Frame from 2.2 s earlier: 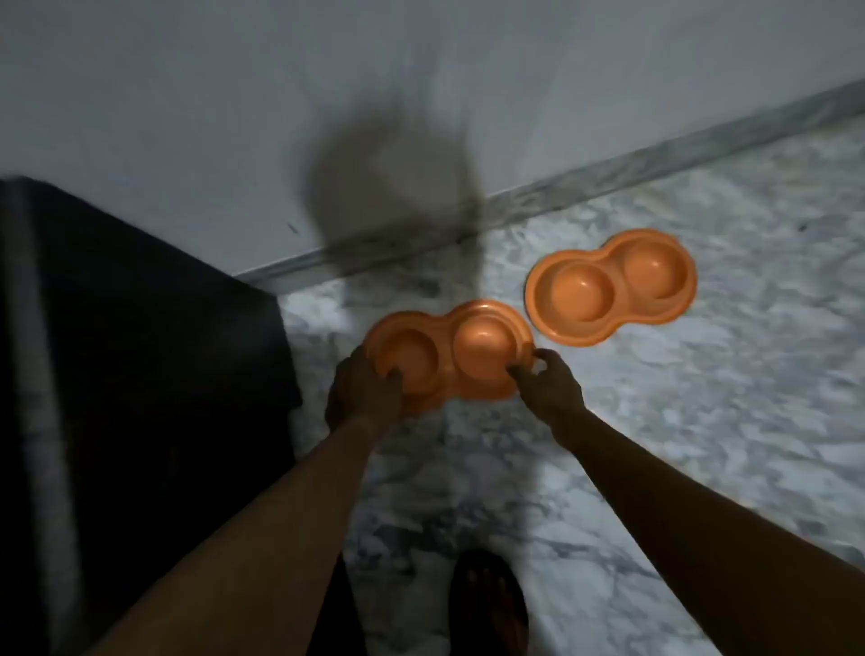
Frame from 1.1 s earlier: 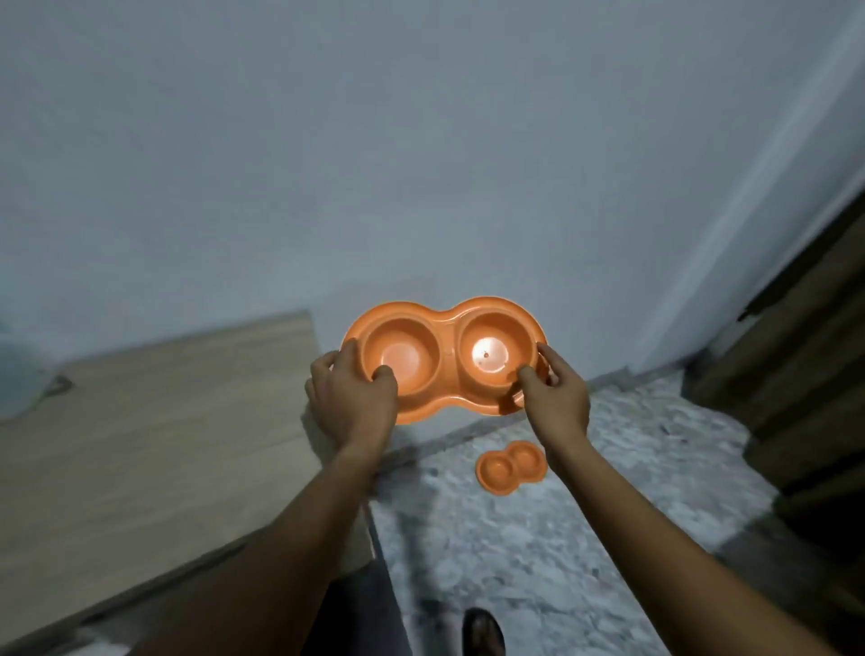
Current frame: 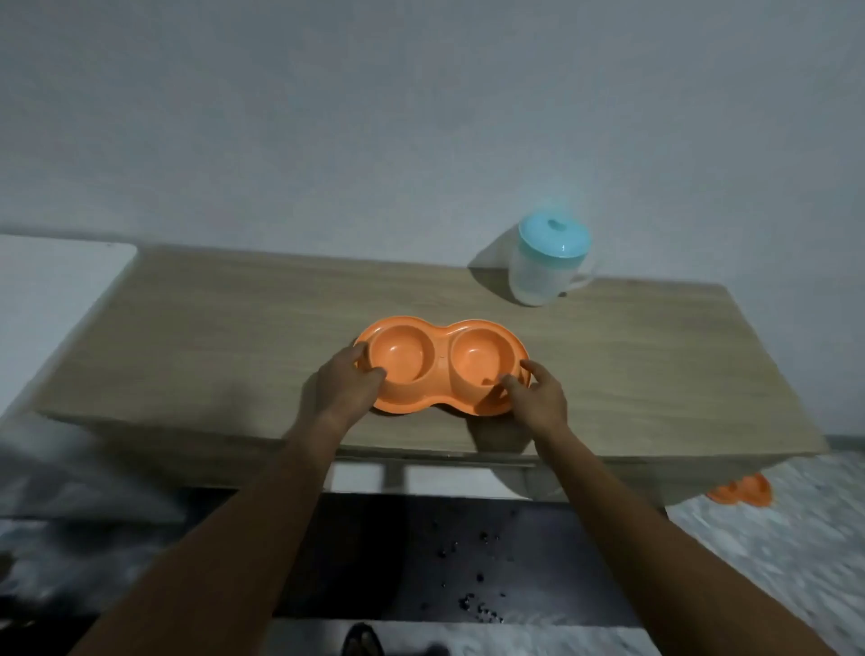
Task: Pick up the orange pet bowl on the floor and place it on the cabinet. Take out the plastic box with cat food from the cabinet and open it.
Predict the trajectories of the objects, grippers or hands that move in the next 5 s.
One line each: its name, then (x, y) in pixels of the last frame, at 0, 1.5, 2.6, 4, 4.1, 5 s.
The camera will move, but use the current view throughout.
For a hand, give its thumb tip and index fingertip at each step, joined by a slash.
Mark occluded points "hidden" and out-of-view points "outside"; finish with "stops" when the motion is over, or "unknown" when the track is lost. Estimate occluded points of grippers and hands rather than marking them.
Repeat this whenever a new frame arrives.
clear plastic cat food box: hidden (375, 442) (340, 439) (324, 323) (325, 323) (311, 315)
clear box lid with blue rim: hidden hidden (336, 431) (318, 311) (317, 308) (292, 378)
left hand: (384, 367)/(367, 339) (357, 445)/(350, 457) (300, 420)/(277, 423) (325, 289)/(325, 303) (325, 289)/(325, 301) (272, 406)/(275, 397)
right hand: (500, 374)/(519, 361) (401, 446)/(409, 433) (389, 432)/(383, 440) (320, 329)/(324, 343) (321, 327)/(322, 342) (325, 362)/(334, 360)

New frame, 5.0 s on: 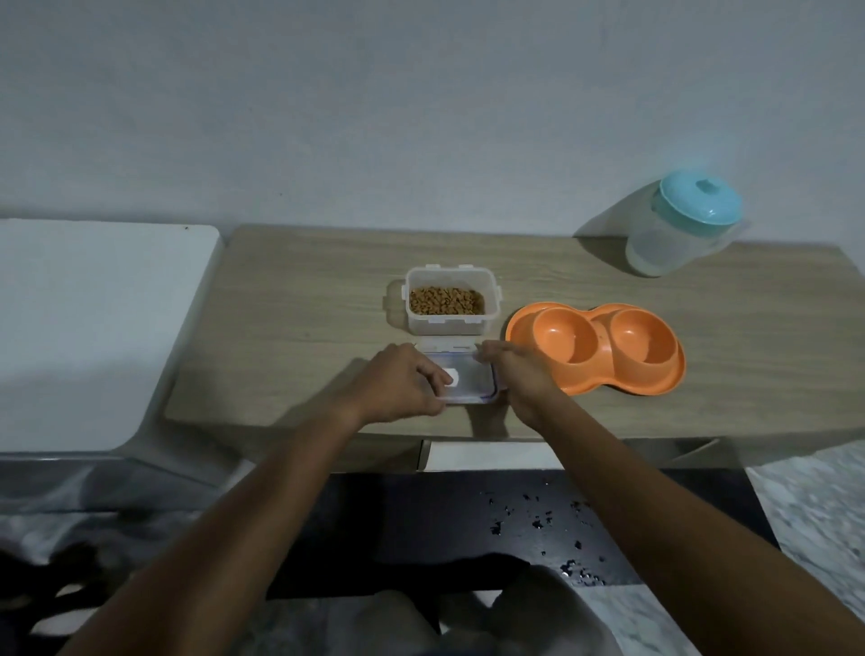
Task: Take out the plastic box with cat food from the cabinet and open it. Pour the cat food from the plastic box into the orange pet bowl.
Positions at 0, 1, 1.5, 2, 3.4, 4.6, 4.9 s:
clear plastic cat food box: (450, 302) (545, 285) (633, 289) (659, 291) (662, 282) (655, 283) (651, 271)
left hand: (442, 406)/(442, 397) (501, 292)/(503, 285) (583, 377)/(537, 297) (610, 380)/(558, 314) (602, 382)/(568, 315) (607, 380)/(565, 316) (614, 378)/(562, 328)
right hand: (476, 353)/(475, 349) (594, 278)/(579, 285) (682, 279)/(683, 262) (686, 276)/(697, 239) (681, 267)/(700, 225) (686, 268)/(701, 243) (695, 271)/(690, 257)

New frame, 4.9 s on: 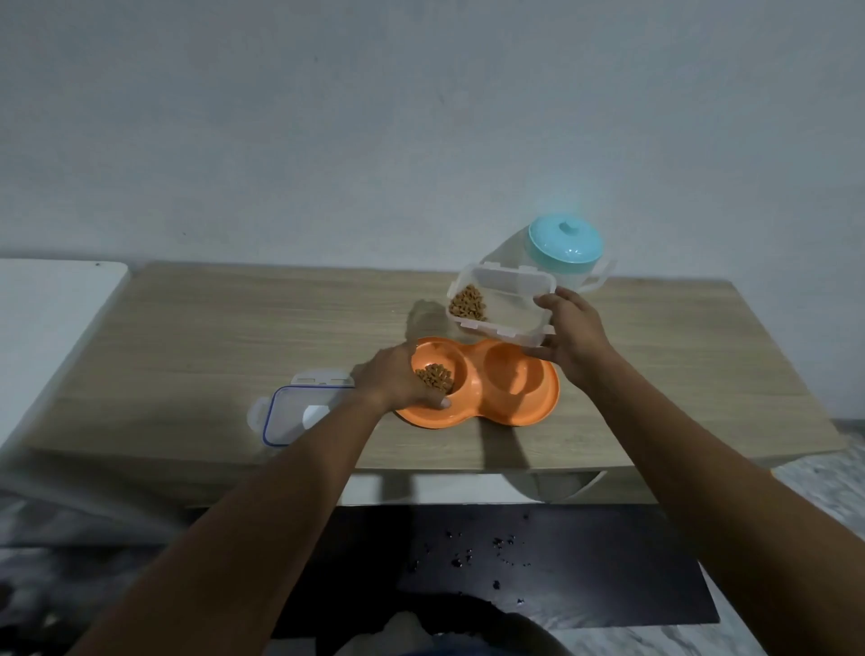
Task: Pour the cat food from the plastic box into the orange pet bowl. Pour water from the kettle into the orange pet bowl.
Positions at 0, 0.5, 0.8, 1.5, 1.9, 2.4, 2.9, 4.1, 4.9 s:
clear plastic cat food box: (501, 304) (445, 298) (437, 299) (428, 299) stops
clear pitcher with blue lid: (562, 254) (562, 254) (562, 254) (562, 254) (555, 260) (560, 263) (590, 316) (601, 331) (606, 331)
left hand: (456, 407)/(430, 359) (454, 404)/(422, 347) (450, 404)/(416, 344) (457, 411)/(419, 360) (481, 401)/(451, 342) (482, 400)/(448, 335) stops
right hand: (538, 305)/(543, 292) (474, 284)/(474, 286) (466, 285)/(468, 293) (497, 285)/(500, 283) (597, 228)/(600, 245) (592, 236)/(594, 260) (588, 280)/(645, 301) (570, 314)/(635, 310) (573, 315)/(636, 308)

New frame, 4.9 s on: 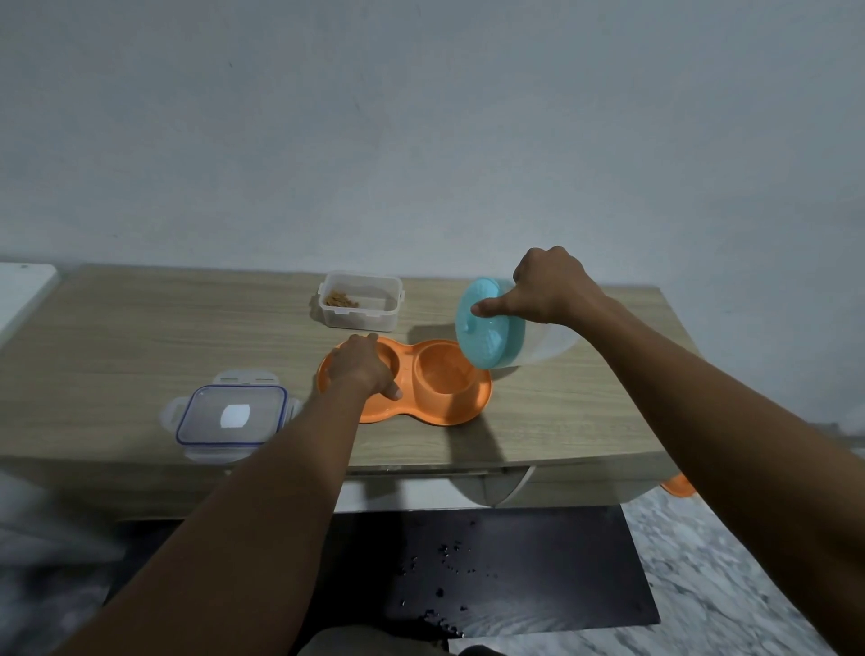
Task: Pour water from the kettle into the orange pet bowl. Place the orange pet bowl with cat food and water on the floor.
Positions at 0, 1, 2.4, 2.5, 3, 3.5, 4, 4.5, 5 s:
orange double pet bowl: (406, 380) (406, 380) (406, 380) (406, 380) (406, 380) (408, 382) (511, 377) (826, 406) outside
clear pitcher with blue lid: (511, 326) (511, 322) (462, 275) stops
left hand: (400, 396)/(368, 335) (400, 396)/(369, 333) (403, 396)/(371, 331) (402, 396)/(370, 331) (408, 388)/(367, 331) (342, 369)/(343, 377) (452, 360)/(445, 355) (792, 386)/(757, 365) outside/(846, 390)
right hand: (472, 309)/(530, 302) (478, 302)/(541, 302) (485, 249)/(494, 275) (484, 248)/(498, 279) (493, 318)/(505, 332) (476, 376)/(472, 385) (590, 389)/(596, 386) outside outside

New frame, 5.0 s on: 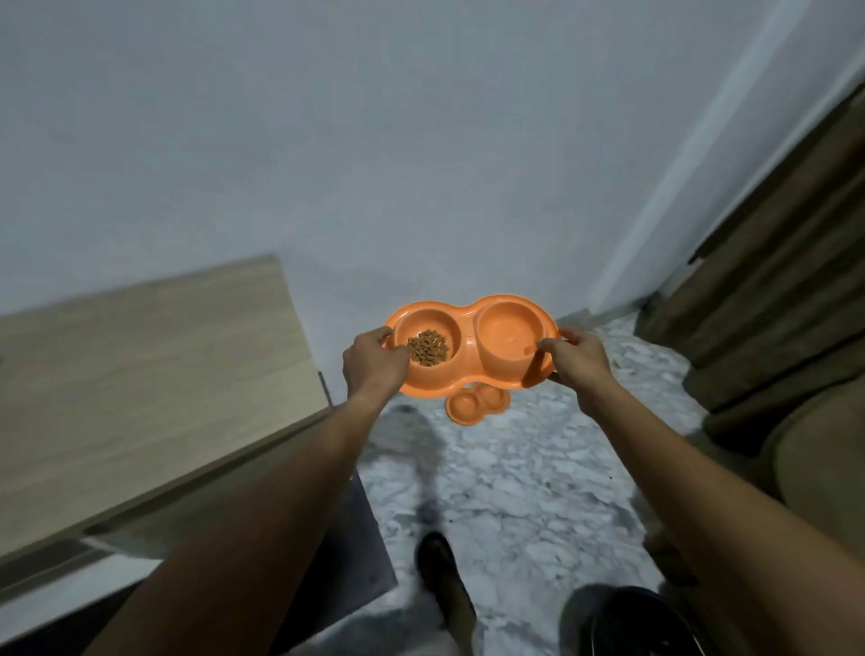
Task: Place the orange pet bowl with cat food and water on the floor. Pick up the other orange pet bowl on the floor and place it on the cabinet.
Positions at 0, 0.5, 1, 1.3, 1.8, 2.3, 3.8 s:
orange double pet bowl: (469, 345) (435, 385) (410, 434) (408, 434) stops
orange double pet bowl: (477, 403) (477, 403) (477, 403) (477, 403) (477, 403) (481, 400) outside
left hand: (402, 344)/(388, 326) (401, 389)/(398, 387) (388, 441)/(388, 436) (386, 443)/(382, 437) (456, 406)/(442, 405) (465, 409)/(458, 409) outside
right hand: (537, 342)/(548, 334) (470, 374)/(480, 368) (437, 424)/(444, 416) (432, 422)/(439, 416) (479, 400)/(488, 398) (503, 395)/(507, 399) (82, 410)/(130, 359)

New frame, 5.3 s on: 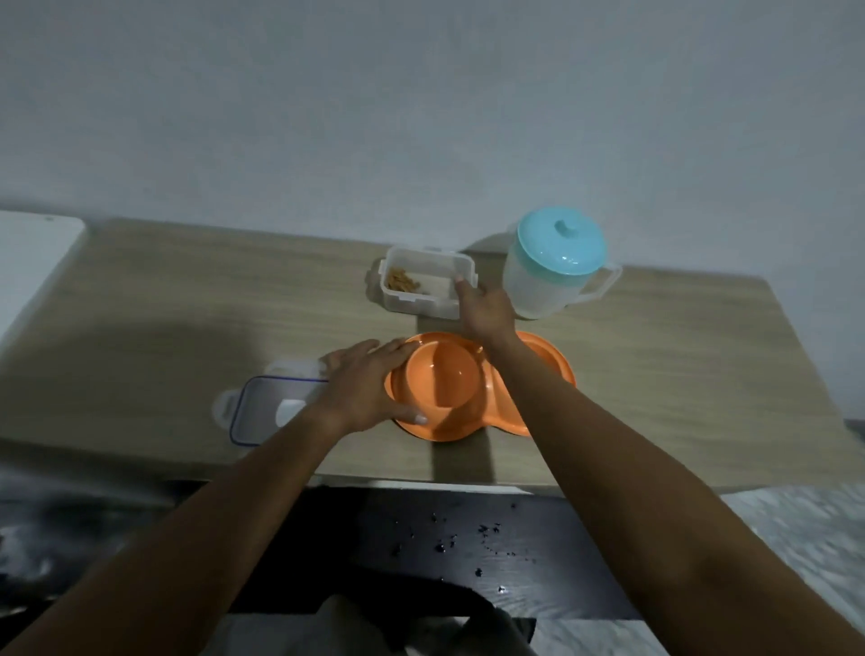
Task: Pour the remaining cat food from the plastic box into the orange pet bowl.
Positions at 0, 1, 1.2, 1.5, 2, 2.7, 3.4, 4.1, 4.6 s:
clear plastic cat food box: (427, 281) (485, 314) (510, 327) (521, 336) (505, 351) (496, 368) (490, 356) stops
left hand: (427, 419)/(416, 336) (418, 430)/(417, 342) (436, 429)/(432, 342) (449, 427)/(440, 341) stops
right hand: (458, 276)/(466, 289) (523, 319)/(521, 303) (544, 320)/(543, 312) (549, 330)/(550, 318) (524, 346)/(542, 303) (501, 361)/(528, 303) (508, 356)/(531, 304) (513, 350)/(530, 306) (518, 350)/(535, 307)

